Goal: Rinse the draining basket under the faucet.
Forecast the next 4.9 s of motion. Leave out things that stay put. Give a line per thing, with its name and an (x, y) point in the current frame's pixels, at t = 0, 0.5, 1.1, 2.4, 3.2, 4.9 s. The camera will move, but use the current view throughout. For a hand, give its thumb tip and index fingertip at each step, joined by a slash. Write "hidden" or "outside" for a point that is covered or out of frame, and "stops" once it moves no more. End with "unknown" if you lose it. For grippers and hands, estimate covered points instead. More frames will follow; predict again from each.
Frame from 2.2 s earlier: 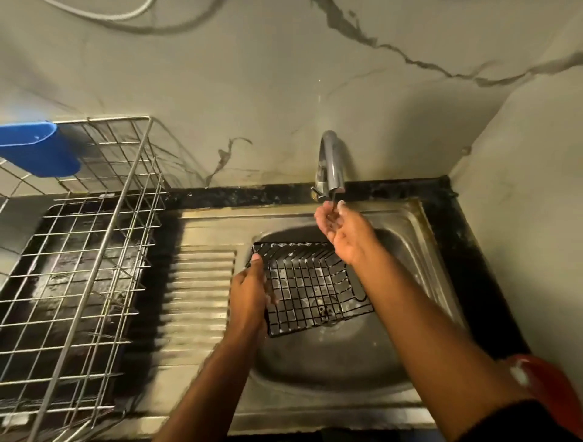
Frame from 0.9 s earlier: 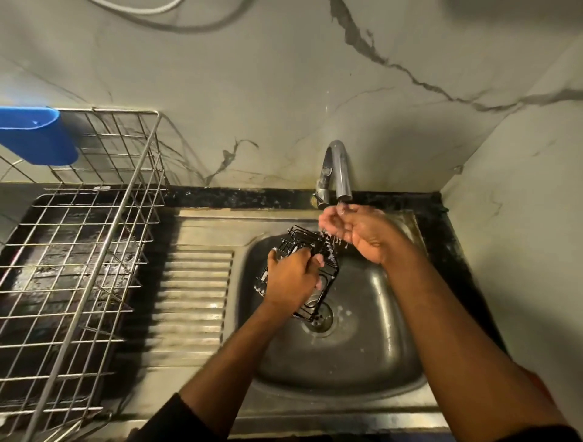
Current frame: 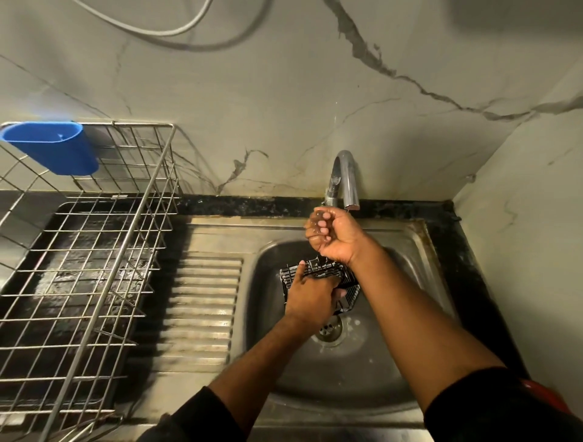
black wire draining basket: (320, 283) (325, 277) (329, 300) (329, 280) (325, 278) (336, 272)
left hand: (342, 286)/(338, 279) (344, 281)/(342, 273) (336, 267)/(339, 261) (313, 246)/(320, 258) (311, 251)/(318, 269) (319, 243)/(326, 261)
right hand: (312, 214)/(327, 219) (342, 229)/(334, 238) (346, 231)/(347, 252) (377, 239)/(367, 252) (336, 216)/(330, 225) (342, 211)/(341, 199)

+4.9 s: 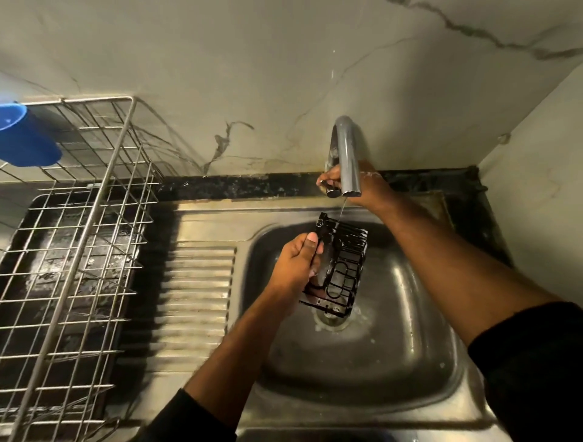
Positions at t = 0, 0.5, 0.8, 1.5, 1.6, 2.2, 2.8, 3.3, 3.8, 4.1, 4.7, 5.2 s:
black wire draining basket: (336, 265) (332, 265) (330, 265) (327, 264) (326, 262) (325, 275) (333, 278) (329, 280) (328, 281) (323, 277) (317, 268) (305, 276)
left hand: (316, 233)/(324, 252) (313, 232)/(320, 251) (312, 233)/(320, 251) (308, 231)/(316, 251) (306, 231)/(315, 251) (307, 234)/(319, 256) (316, 238)/(333, 255) (319, 233)/(338, 245) (323, 231)/(342, 239) (312, 233)/(332, 234) (303, 224)/(320, 229) (298, 240)/(311, 249)

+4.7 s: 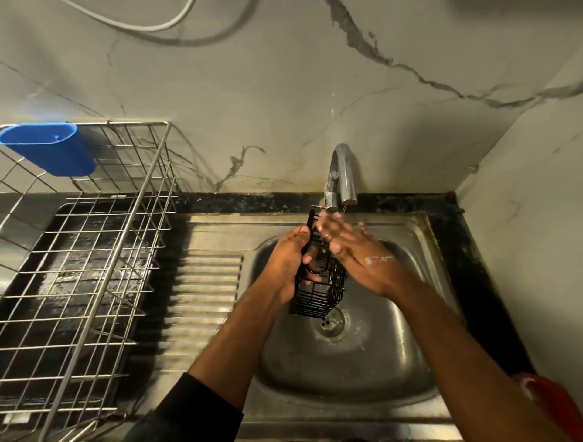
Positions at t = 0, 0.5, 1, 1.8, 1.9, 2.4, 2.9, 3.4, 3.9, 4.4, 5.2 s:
black wire draining basket: (320, 267) (309, 276) (314, 271) (324, 267) (328, 266) (321, 267) (333, 269) (355, 280) (357, 274) (347, 272) (343, 271)
left hand: (308, 229)/(323, 234) (303, 244)/(314, 253) (307, 245)/(318, 256) (309, 236)/(322, 250) (312, 237)/(324, 252) (304, 238)/(316, 254) (317, 241)/(328, 255) (336, 246)/(351, 259) (346, 234)/(357, 250) (335, 230)/(348, 247) (331, 227)/(342, 244)
right hand: (332, 243)/(320, 219) (313, 213)/(316, 218) (318, 198)/(329, 209) (328, 246)/(325, 226) (343, 234)/(343, 216) (333, 218)/(322, 229) (348, 225)/(344, 218) (374, 240)/(367, 232) (385, 236)/(380, 233) (376, 233)/(372, 228) (373, 231)/(370, 225)

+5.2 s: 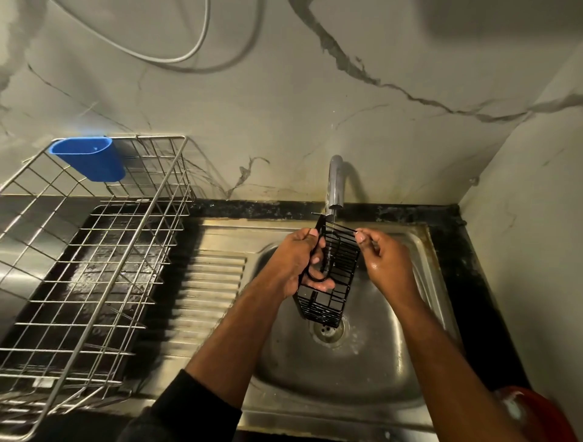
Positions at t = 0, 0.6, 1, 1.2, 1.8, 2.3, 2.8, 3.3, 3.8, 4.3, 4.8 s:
black wire draining basket: (329, 272) (326, 270) (321, 267) (321, 267) (319, 262) (312, 259) (314, 259) (314, 257) (314, 261) (306, 266) (324, 269)
left hand: (318, 230)/(328, 246) (316, 227)/(327, 244) (312, 225)/(323, 242) (309, 224)/(321, 240) (305, 222)/(317, 237) (295, 219)/(308, 233) (293, 219)/(308, 234) (282, 222)/(300, 232) (283, 228)/(299, 237) (271, 244)/(286, 252) (274, 258)/(285, 266)
right hand: (358, 235)/(358, 230) (357, 232)/(356, 229) (354, 229)/(353, 224) (351, 227)/(349, 222) (347, 224)/(344, 219) (342, 220)/(336, 214) (340, 228)/(333, 221) (342, 218)/(323, 212) (353, 220)/(325, 223) (332, 214)/(324, 216) (348, 211)/(339, 217)

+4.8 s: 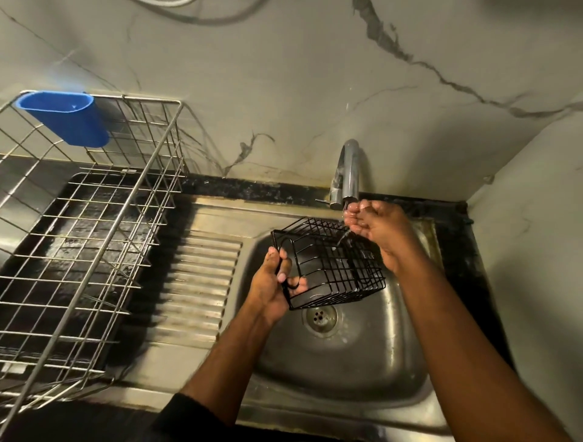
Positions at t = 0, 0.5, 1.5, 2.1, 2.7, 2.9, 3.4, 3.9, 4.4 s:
black wire draining basket: (329, 263) (332, 262) (310, 253) (303, 255) (312, 267) (308, 268) (286, 259) (290, 260) (332, 253)
left hand: (275, 247)/(287, 258) (279, 246)/(292, 257) (265, 230)/(278, 239) (260, 232)/(273, 243) (253, 249)/(264, 261) (246, 250)/(256, 262) (222, 253)/(233, 261) (208, 269)/(240, 264) (275, 256)/(280, 253)
right hand: (360, 203)/(349, 209) (365, 193)/(347, 201) (328, 220)/(326, 211) (338, 203)/(333, 204) (349, 221)/(341, 224) (353, 218)/(344, 218) (353, 234)/(347, 252) (340, 227)/(339, 230) (343, 233)/(368, 227)

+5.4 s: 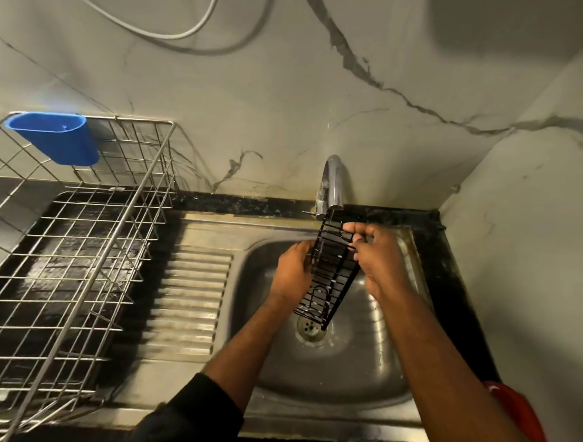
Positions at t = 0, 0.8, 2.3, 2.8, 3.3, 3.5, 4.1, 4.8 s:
black wire draining basket: (328, 272) (320, 265) (308, 274) (309, 284) (317, 294) (313, 291) (313, 284) (319, 286)
left hand: (317, 261)/(321, 243) (298, 270)/(304, 250) (303, 283)/(300, 274) (308, 277)/(305, 270) (314, 270)/(310, 258) (312, 270)/(310, 257) (303, 252)/(312, 255) (279, 235)/(315, 250)
right hand: (357, 236)/(349, 225) (348, 233)/(338, 231) (344, 207)/(337, 205) (332, 217)/(325, 220) (340, 216)/(331, 210) (337, 214)/(331, 210) (325, 208)/(321, 203) (344, 223)/(334, 228)

